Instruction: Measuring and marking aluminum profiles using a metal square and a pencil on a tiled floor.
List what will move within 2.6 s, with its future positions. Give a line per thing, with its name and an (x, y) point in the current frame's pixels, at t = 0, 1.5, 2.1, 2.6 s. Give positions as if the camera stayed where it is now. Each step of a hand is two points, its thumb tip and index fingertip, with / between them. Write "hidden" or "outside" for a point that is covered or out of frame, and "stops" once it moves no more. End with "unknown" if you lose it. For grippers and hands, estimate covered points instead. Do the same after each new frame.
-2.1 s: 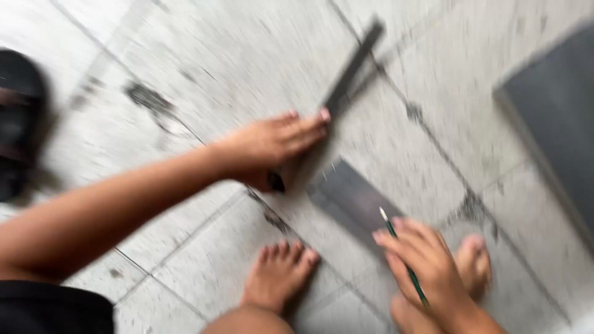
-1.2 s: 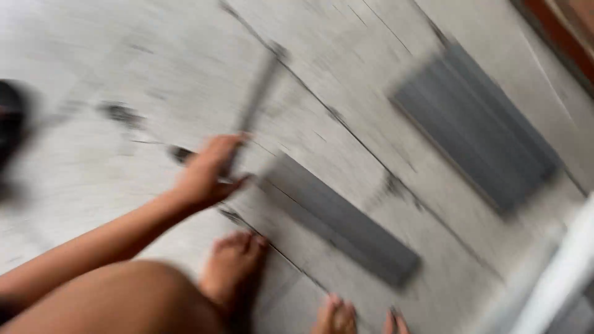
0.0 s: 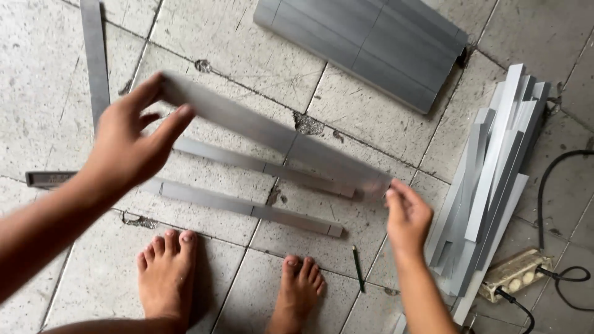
bunch of aluminum profiles: (278, 137) (338, 71) stops
left hand: (193, 117)/(168, 76) (173, 279)/(178, 241) (176, 231)/(154, 226) (176, 229)/(158, 225)
right hand: (391, 195)/(394, 181) (447, 202)/(449, 194) (491, 254)/(502, 246) (495, 262)/(522, 258)

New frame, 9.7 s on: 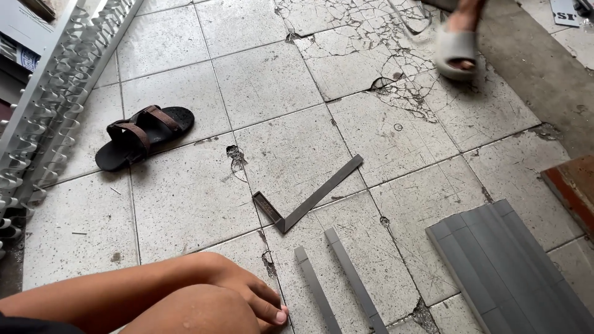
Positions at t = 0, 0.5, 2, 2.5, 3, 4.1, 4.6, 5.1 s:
marked aluminum profile: (356, 282) (356, 282) (356, 282) (356, 282) (356, 282) (350, 314) (347, 318) (368, 320)
marked aluminum profile: (317, 292) (317, 292) (317, 292) (317, 292) (328, 315) (338, 332) (337, 331) (346, 331)
bunch of aluminum profiles: hidden outside (303, 329) outside (302, 322) (310, 317) (312, 320) (338, 326)
left hand: (272, 314)/(271, 311) (275, 253)/(279, 237) (285, 252)/(284, 239) (278, 253)/(282, 237) (260, 260)/(270, 247) (305, 243)/(318, 233) (306, 239)/(314, 233) (334, 229)/(341, 224)

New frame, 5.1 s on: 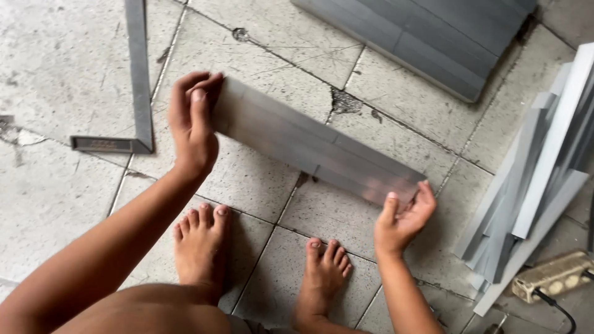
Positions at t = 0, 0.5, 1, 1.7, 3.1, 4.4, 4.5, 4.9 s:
metal try square: (140, 83) (140, 83) (140, 83) (140, 83) (111, 94) (413, 198) (409, 188) (406, 178)
green pencil: (389, 255) (389, 255) (389, 255) (389, 255) (376, 261) (369, 303) stops
marked aluminum profile: (325, 132) (307, 139) (288, 162) (290, 138) (275, 127) stops
marked aluminum profile: (306, 167) (291, 172) (274, 193) (275, 171) (261, 163) stops
bunch of aluminum profiles: (316, 149) (300, 155) (283, 178) (283, 155) (269, 145) stops
left hand: (198, 89)/(206, 71) (173, 105)/(197, 93) (159, 144)/(176, 128) (151, 103)/(170, 90) (146, 142)/(128, 147) (335, 220)/(362, 157) (325, 209)/(355, 140) (323, 191)/(348, 153)
right hand: (392, 190)/(421, 181) (371, 197)/(390, 183) (355, 216)/(371, 199) (352, 197)/(368, 181) (376, 264)/(386, 248) (386, 231)/(390, 223) (378, 220)/(388, 206) (358, 229)/(386, 208)

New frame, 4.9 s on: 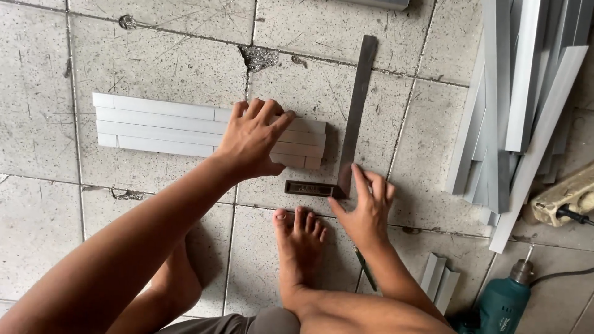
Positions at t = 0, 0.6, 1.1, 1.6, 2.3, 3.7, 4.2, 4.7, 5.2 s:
metal try square: (354, 125) (341, 109) (344, 104) (345, 105) (349, 100) (349, 103) (347, 100) (342, 109) (346, 107)
marked aluminum profile: (210, 113) (219, 120) (221, 122) (223, 124) (219, 125) (218, 123) (219, 124) stops
marked aluminum profile: (208, 150) (214, 157) (217, 156) (222, 156) (217, 162) stops
bunch of aluminum profiles: (209, 132) (216, 139) (218, 140) (221, 143) (218, 143) (216, 142) (216, 143) (222, 142) (221, 141)
left hand: (277, 165)/(290, 118) (284, 171)/(298, 125) (299, 172)/(311, 132) (303, 171)/(315, 129) (304, 173)/(317, 131) (313, 154)/(323, 127) (306, 151)/(323, 126) (262, 149)/(291, 116) (285, 175)/(303, 126)
right hand: (330, 195)/(353, 165) (317, 188)/(343, 140) (314, 190)/(332, 148) (318, 189)/(344, 134) (313, 193)/(345, 132) stops

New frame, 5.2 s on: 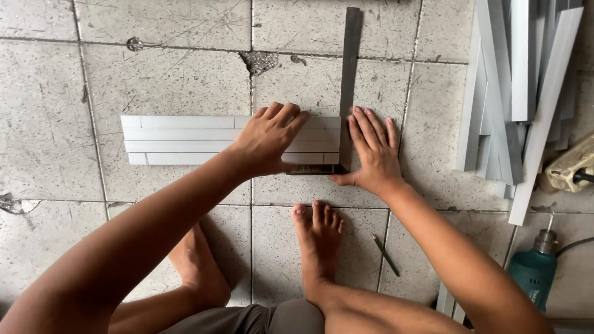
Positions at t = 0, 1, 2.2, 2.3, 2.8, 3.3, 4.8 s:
marked aluminum profile: (230, 122) (228, 125) (226, 122) (226, 122) (226, 118) (220, 105) (228, 116)
marked aluminum profile: (230, 159) (229, 156) (228, 157) (228, 157) (229, 153) (222, 140) (231, 150)
bunch of aluminum profiles: (230, 140) (228, 143) (226, 141) (227, 140) (227, 136) (220, 123) (229, 134)
left hand: (294, 165)/(306, 116) (303, 154)/(311, 117) (302, 162)/(313, 114) (302, 162)/(313, 114) (300, 151)/(311, 104) (293, 148)/(305, 106) (306, 157)/(315, 112)
right hand: (324, 182)/(349, 116) (323, 180)/(347, 119) (318, 178)/(346, 116) (318, 178)/(346, 115) (331, 172)/(352, 121) (349, 163)/(346, 141) (320, 171)/(346, 111)

